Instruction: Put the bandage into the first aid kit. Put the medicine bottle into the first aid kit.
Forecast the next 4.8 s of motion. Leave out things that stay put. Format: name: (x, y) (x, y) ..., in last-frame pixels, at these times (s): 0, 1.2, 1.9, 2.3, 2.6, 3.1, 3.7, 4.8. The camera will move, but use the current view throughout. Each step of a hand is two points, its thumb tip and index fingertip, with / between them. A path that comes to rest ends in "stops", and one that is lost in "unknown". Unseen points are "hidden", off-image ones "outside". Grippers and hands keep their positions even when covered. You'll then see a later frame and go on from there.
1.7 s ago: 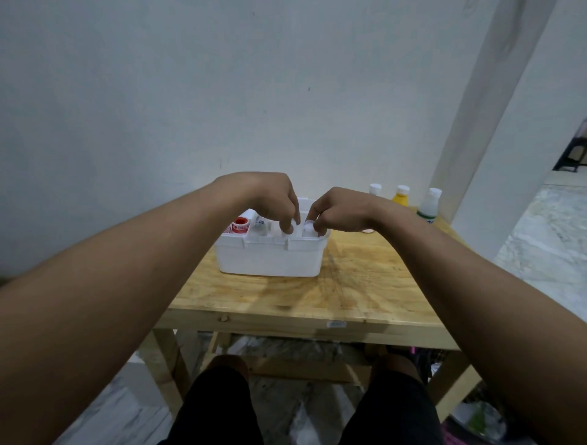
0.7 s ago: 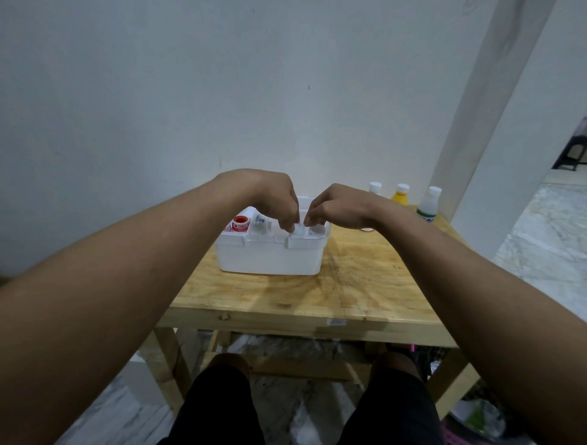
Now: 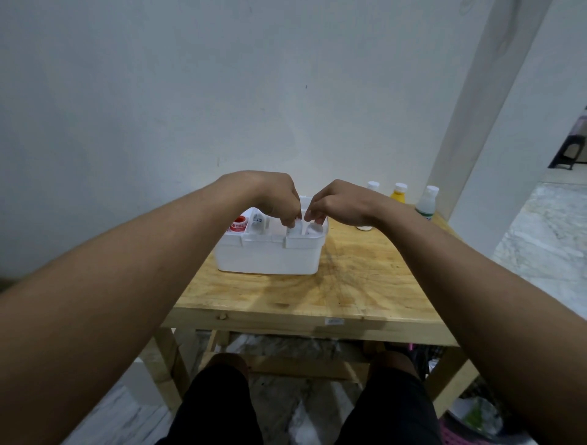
white bottle with red label: (369, 206) (369, 206) (369, 206) (369, 206) (369, 206) (369, 206) (375, 203) (319, 156)
yellow medicine bottle: (397, 198) (397, 198) (397, 198) (397, 198) (397, 198) (397, 198) (408, 196) (365, 153)
left hand: (293, 219)/(300, 216) (293, 224)/(295, 219) (279, 220)/(298, 223) (285, 212)/(299, 216) (299, 188)/(311, 195) (351, 177)/(354, 158) (379, 186)/(383, 175) (322, 129)/(326, 123)
right hand: (313, 211)/(304, 221) (306, 217)/(303, 226) (307, 216)/(303, 226) (310, 210)/(305, 220) (327, 197)/(315, 203) (384, 182)/(370, 166) (405, 191)/(398, 184) (374, 129)/(370, 129)

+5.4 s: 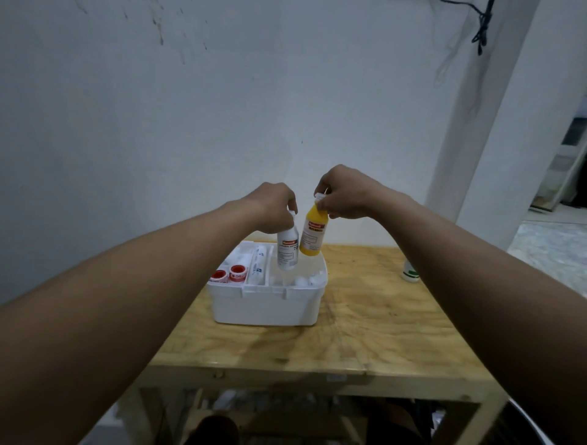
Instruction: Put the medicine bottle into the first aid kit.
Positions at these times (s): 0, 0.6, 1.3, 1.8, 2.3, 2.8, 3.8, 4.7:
white bottle with red label: (288, 245) (280, 270) (280, 271) (281, 270) (280, 262) stops
yellow medicine bottle: (314, 229) (307, 250) (303, 265) stops
white bottle with green label: (412, 269) (412, 269) (412, 269) (412, 269) (412, 269) (412, 269) (373, 231) (291, 266)
left hand: (292, 218)/(295, 208) (285, 248)/(290, 237) (286, 252)/(287, 238) (286, 250)/(287, 235) (271, 259)/(283, 241) (284, 291)/(279, 272) (284, 292)/(283, 269) (269, 297)/(263, 268)
right hand: (322, 199)/(319, 195) (312, 219)/(308, 215) (302, 250)/(303, 239) (308, 243)/(303, 228) (355, 234)/(345, 220) (398, 251)/(412, 230) (377, 207)/(377, 199) (293, 250)/(292, 237)

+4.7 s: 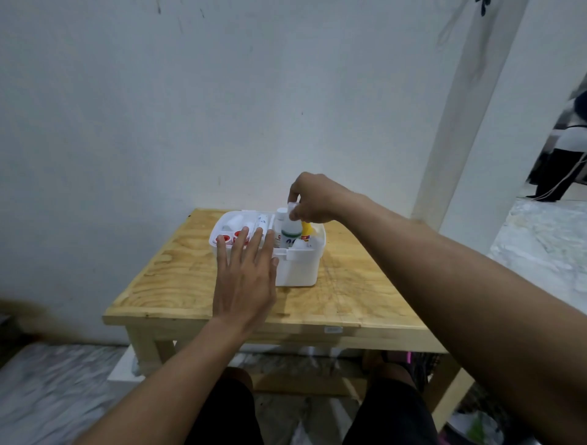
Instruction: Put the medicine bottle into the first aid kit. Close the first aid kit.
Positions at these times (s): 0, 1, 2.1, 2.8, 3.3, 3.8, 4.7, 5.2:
yellow medicine bottle: (307, 230) (307, 230) (307, 230) (307, 230) (307, 230) (307, 230) (307, 230) (329, 213)
white first aid box with clear lid: (269, 255) (269, 255) (267, 258) (267, 251) (266, 251) (265, 251) (266, 252) (297, 229)
left hand: (270, 257)/(264, 232) (255, 186)/(252, 177) (230, 184)/(232, 189) (207, 157)/(224, 171) (228, 196)/(233, 211) (252, 218)/(226, 199) (254, 267)/(225, 208) (284, 245)/(259, 190)
right hand: (292, 215)/(292, 203) (309, 181)/(317, 193) (314, 191)/(314, 198) (322, 154)/(313, 182) (308, 207)/(310, 203) (283, 223)/(312, 202) (292, 267)/(312, 208) (322, 243)/(339, 192)

